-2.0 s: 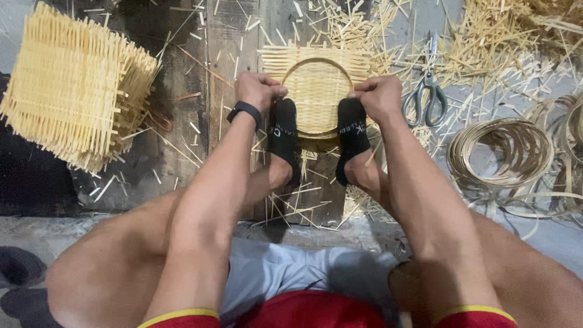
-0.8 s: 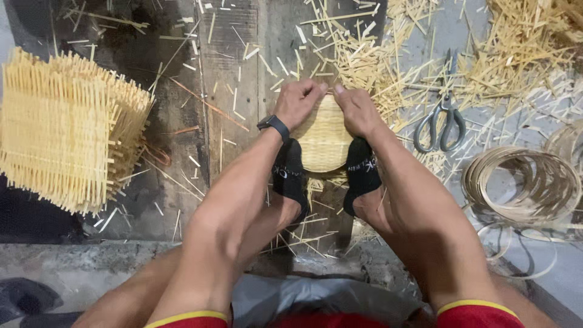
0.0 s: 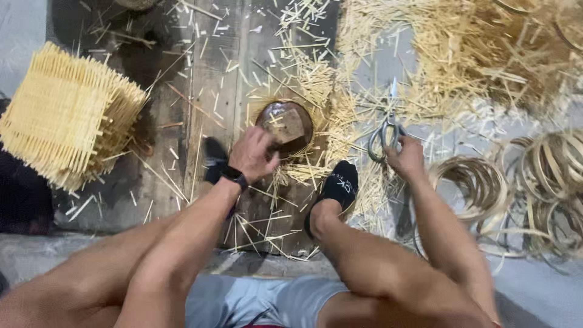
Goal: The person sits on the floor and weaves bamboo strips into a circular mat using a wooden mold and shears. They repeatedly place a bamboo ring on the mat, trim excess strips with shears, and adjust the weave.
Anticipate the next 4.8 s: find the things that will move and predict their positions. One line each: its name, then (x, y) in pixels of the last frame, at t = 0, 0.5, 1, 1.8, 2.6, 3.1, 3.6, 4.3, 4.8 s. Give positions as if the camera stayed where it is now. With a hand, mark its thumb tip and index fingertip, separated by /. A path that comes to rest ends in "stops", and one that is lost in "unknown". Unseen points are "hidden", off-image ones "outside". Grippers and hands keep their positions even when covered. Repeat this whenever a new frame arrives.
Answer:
metal shears: (390, 124) (389, 133) (331, 138) (352, 122) (350, 118) (342, 116) (336, 113) (346, 119) (348, 117)
round wooden mold: (284, 127) (301, 107) (298, 114) (306, 114) (303, 113) stops
woven bamboo mat: (284, 123) (299, 96) (297, 103) (306, 108) (303, 113) (304, 115) (300, 111) (301, 112) hidden
bamboo ring: (284, 127) (300, 107) (298, 113) (306, 113) (303, 113) stops
left hand: (273, 156)/(277, 136) (314, 130)/(304, 98) (313, 136)/(287, 100) (313, 138)/(303, 96) (313, 130)/(289, 99) (300, 137)/(307, 100) (314, 132)/(290, 96) (317, 132)/(290, 95) (302, 138)/(305, 100)
right hand: (385, 147)/(396, 139) (370, 156)/(375, 157) (319, 150)/(326, 164) (356, 135)/(376, 133) (362, 124)/(373, 121) (352, 130)/(372, 119) (344, 130)/(362, 116) (355, 127)/(368, 121) (354, 128)/(371, 122)

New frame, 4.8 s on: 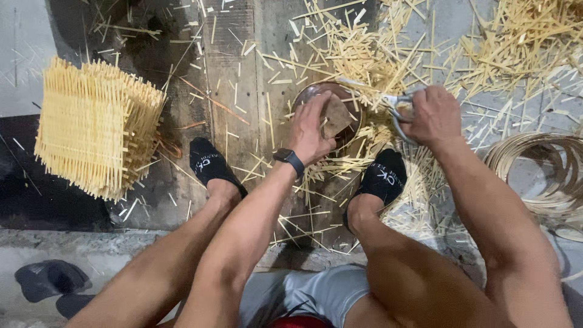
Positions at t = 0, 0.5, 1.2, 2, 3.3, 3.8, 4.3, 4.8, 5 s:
metal shears: (390, 101) (383, 103) (449, 94) stops
round wooden mold: (328, 115) (330, 118) (340, 126) (342, 127) (347, 137) (346, 133) (389, 136) (391, 153) (391, 157)
woven bamboo mat: hidden hidden hidden hidden (330, 130) (334, 117) (291, 104) (314, 90) (286, 3)
bamboo ring: (328, 115) (330, 118) (340, 124) (343, 127) (332, 124) (334, 117) (291, 104) (314, 90) (286, 3)
left hand: (328, 139)/(329, 94) (322, 142)/(346, 105) (331, 83)/(327, 89) (314, 123)/(309, 120) (324, 120)/(327, 105) (320, 105)/(327, 97) (299, 111)/(278, 86) (291, 130)/(305, 117) (276, 42)/(279, 31)
right hand: (397, 116)/(421, 107) (391, 122)/(414, 99) (374, 120)/(378, 112) (371, 137)/(370, 136) (336, 144)/(351, 129) (339, 139)/(347, 131) (403, 141)/(392, 131) (405, 158)/(401, 152) (405, 162)/(401, 156)

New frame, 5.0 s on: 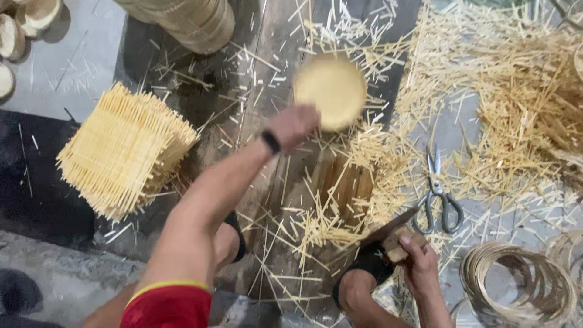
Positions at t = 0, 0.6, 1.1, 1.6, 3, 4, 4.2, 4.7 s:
round wooden mold: (393, 232) (357, 206) (344, 182) (338, 175) hidden hidden hidden hidden
woven bamboo mat: (330, 92) hidden hidden hidden hidden hidden (423, 45) hidden
bamboo ring: (330, 92) hidden hidden hidden hidden hidden (421, 46) hidden
woven bamboo mat: hidden (107, 155) (107, 155) (92, 147) (348, 184) stops
bamboo ring: hidden hidden hidden hidden hidden outside outside (432, 310)
left hand: (315, 117)/(317, 109) (339, 178)/(339, 184) (218, 141)/(205, 122) (129, 142)/(123, 123) (293, 171)/(280, 158) (224, 226)/(222, 224) (286, 238)/(287, 233) (393, 224)/(410, 218)
right hand: (406, 240)/(401, 233) (374, 218)/(361, 203) (372, 201)/(368, 201) (387, 202)/(381, 202) (529, 276)/(533, 278) outside outside (430, 291)/(456, 266)

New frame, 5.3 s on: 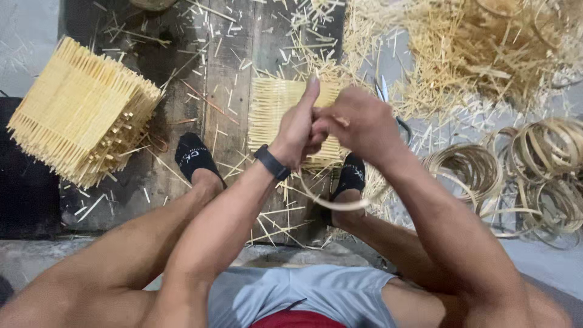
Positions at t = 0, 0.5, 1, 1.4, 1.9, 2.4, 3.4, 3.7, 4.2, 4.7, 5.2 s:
metal shears: (388, 105) (388, 105) (388, 105) (388, 105) (388, 105) (388, 105) (388, 105) (388, 105) (388, 105) (388, 105) (367, 126)
woven bamboo mat: (291, 120) (291, 120) (291, 120) (291, 120) (291, 120) (291, 120) (293, 109) (296, 108) (289, 125) (302, 110) (302, 129)
bamboo ring: (342, 169) (312, 127) (297, 121) (291, 125) (290, 128) (294, 129) (293, 122) (293, 120) (290, 130) (298, 113) (294, 133)
left hand: (309, 80)/(310, 124) (282, 80)/(279, 93) (259, 88)/(263, 97) (260, 121)/(257, 116) (260, 124)/(256, 121) (262, 130)/(257, 125) (285, 92)/(285, 88) (283, 92)/(283, 91) (283, 95)/(279, 103) (293, 123)/(288, 111) (299, 147)/(277, 127)
right hand: (322, 116)/(326, 106) (356, 85)/(354, 111) (334, 111)/(333, 112) (320, 122)/(322, 117) (319, 122)/(322, 117) (320, 123)/(323, 119) (279, 153)/(281, 117) (282, 151)/(280, 117) (293, 91)/(304, 115) (414, 107)/(423, 112) (365, 150)/(381, 139)

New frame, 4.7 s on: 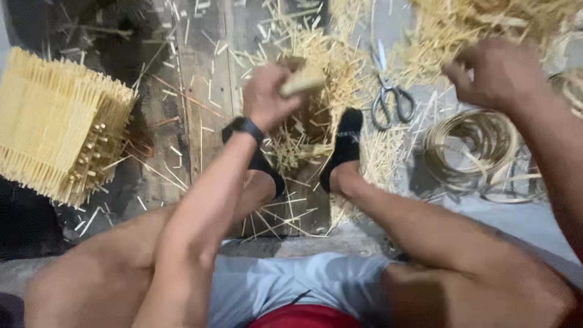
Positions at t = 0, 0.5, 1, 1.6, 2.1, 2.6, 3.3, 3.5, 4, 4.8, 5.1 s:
metal shears: (387, 87) (392, 93) (393, 101) (361, 97) (359, 96) (352, 92) (353, 97) (345, 95) (344, 95) (343, 97) (349, 98)
round wooden mold: (305, 100) (300, 110) (308, 92) (315, 95) (318, 98) (311, 90) (311, 96) (305, 99) stops
woven bamboo mat: (305, 84) (312, 104) (318, 74) (322, 74) (330, 78) (324, 71) (323, 74) (318, 76) (320, 77) (316, 81) hidden
bamboo ring: (303, 87) (300, 110) (308, 92) (315, 94) (318, 98) (311, 90) (311, 95) (305, 98) stops
left hand: (298, 98)/(293, 85) (306, 126)/(281, 104) (319, 117)/(316, 74) (316, 120)/(311, 77) (307, 121)/(322, 83) (325, 111)/(295, 74) (320, 120)/(304, 76) (320, 113)/(290, 79) (313, 120)/(304, 82) (320, 117)/(290, 82) (315, 125)/(303, 81)
right hand: (443, 72)/(454, 76) (384, 123)/(403, 110) (377, 124)/(385, 131) (372, 110)/(383, 105) (362, 114)/(382, 103) (358, 110)/(376, 100) (363, 108)/(375, 106) (355, 113)/(372, 101) (351, 113)/(366, 98) (350, 118)/(367, 104) (359, 110)/(369, 105)

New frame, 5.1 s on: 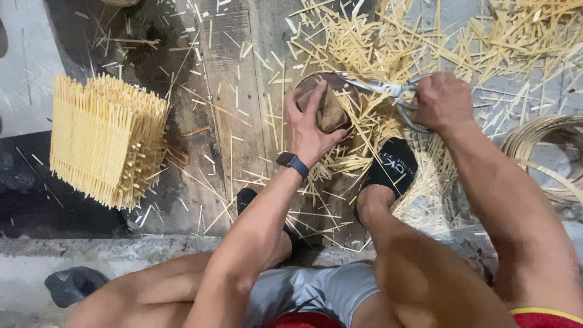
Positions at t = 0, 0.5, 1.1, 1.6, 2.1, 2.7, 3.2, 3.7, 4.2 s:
metal shears: (390, 90) (384, 91) (433, 72) (395, 85) (451, 73) stops
round wooden mold: (325, 105) (323, 105) (331, 102) (322, 112) (331, 116) (335, 118) (338, 111) (331, 109) (341, 113)
bamboo ring: (325, 105) (323, 106) (331, 103) (320, 112) (329, 114) (334, 116) (338, 112) (330, 110) (324, 108)
left hand: (341, 133)/(321, 85) (341, 133)/(339, 88) (341, 134)/(351, 94) (326, 108)/(296, 100) (331, 79)/(327, 74) (325, 68)/(323, 63) (305, 107)/(302, 105) (314, 133)/(318, 131) (320, 127)/(315, 114)
right hand: (408, 100)/(425, 92) (402, 102)/(420, 93) (430, 96)/(450, 98) (396, 100)/(411, 98) (409, 109)/(429, 89) (365, 121)/(375, 125) (378, 113)/(383, 113) (362, 124)/(362, 127) (361, 123)/(367, 105)

